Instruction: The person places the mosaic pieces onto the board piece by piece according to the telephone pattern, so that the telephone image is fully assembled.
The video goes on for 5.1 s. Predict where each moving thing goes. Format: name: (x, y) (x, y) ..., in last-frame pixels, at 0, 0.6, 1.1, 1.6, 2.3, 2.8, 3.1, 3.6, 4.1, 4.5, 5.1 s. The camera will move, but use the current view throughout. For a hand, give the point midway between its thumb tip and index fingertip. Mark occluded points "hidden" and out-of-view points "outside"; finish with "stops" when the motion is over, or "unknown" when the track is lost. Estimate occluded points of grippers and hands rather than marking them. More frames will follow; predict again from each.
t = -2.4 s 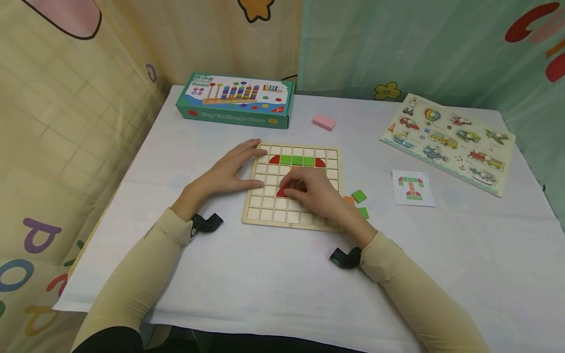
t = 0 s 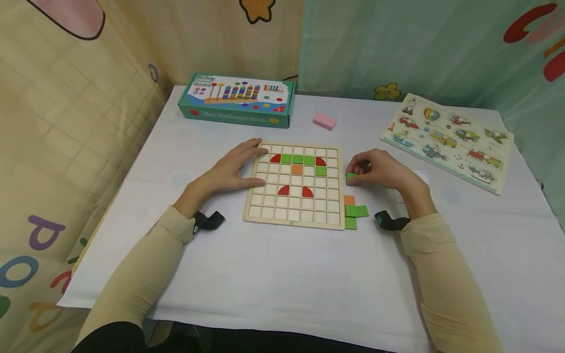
green square tile: (351, 177) (299, 161) (274, 164) stops
green square tile: (350, 211) (350, 211) (350, 211) (350, 211) (350, 211) (350, 211) (352, 200) (353, 199) (316, 199) (306, 203) (307, 203)
right hand: (348, 178) (299, 159) (269, 160) (266, 166) (311, 169) (346, 197) (346, 206) (347, 202) (315, 199) (309, 203) (308, 204)

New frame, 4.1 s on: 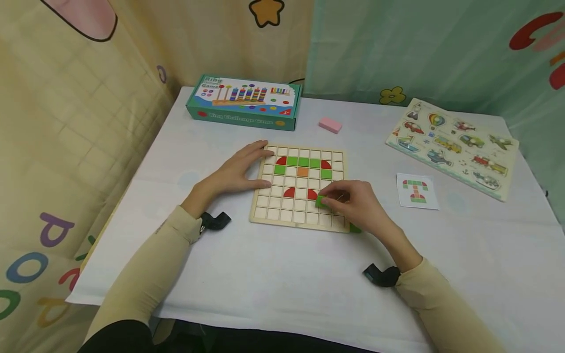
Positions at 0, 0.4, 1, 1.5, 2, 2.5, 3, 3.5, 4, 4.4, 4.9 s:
orange square tile: (354, 203) (354, 203) (354, 203) (354, 203) (355, 204) (343, 196) (303, 185) (300, 193) stops
right hand: (321, 201) (314, 206) (313, 207) (349, 193) (354, 207) (344, 193) (303, 183) (298, 193) (309, 191) (348, 194) (353, 217)

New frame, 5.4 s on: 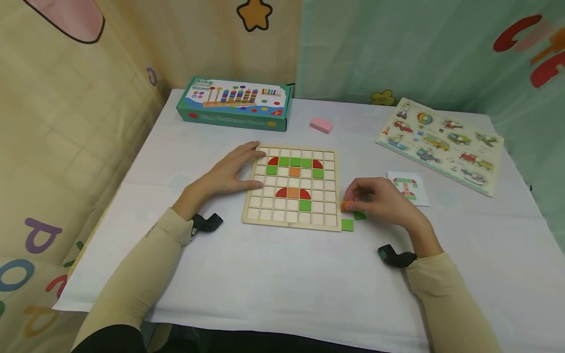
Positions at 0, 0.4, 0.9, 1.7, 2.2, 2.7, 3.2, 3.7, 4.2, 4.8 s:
orange square tile: (347, 206) (323, 173) (297, 181) stops
green square tile: (359, 215) (359, 215) (359, 215) (359, 215) (359, 215) (359, 213) (359, 213) (357, 210) (354, 208) (323, 201)
right hand: (345, 205) (322, 171) (296, 176) (301, 180) (335, 188) (353, 211) (354, 217) (352, 214) (352, 211) (320, 200)

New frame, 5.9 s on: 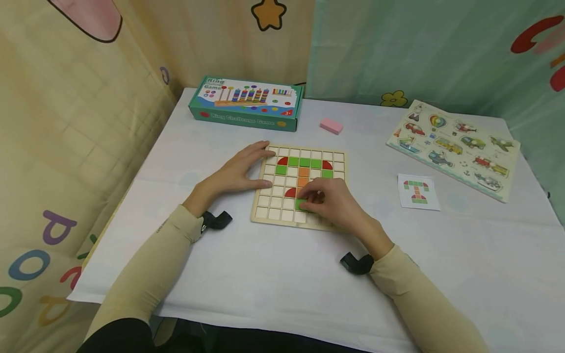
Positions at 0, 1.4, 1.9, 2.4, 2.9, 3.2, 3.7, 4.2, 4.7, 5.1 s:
green square tile: (356, 227) (356, 227) (356, 225) (356, 222) (329, 198) (296, 192) (288, 203) stops
right hand: (297, 204) (353, 218) (353, 229) (353, 225) (327, 194) (295, 188) (286, 202) (283, 205) (284, 203) (298, 197)

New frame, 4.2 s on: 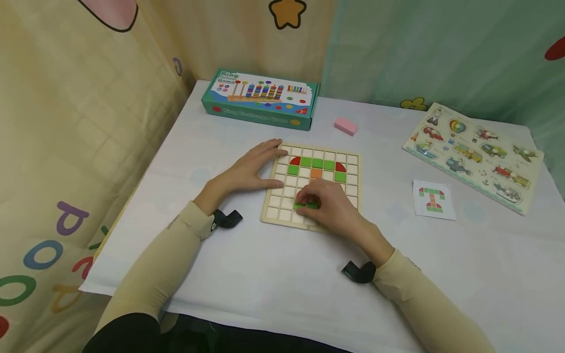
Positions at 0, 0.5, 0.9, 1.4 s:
right hand: (295, 207) (295, 204) (311, 199) (316, 202)

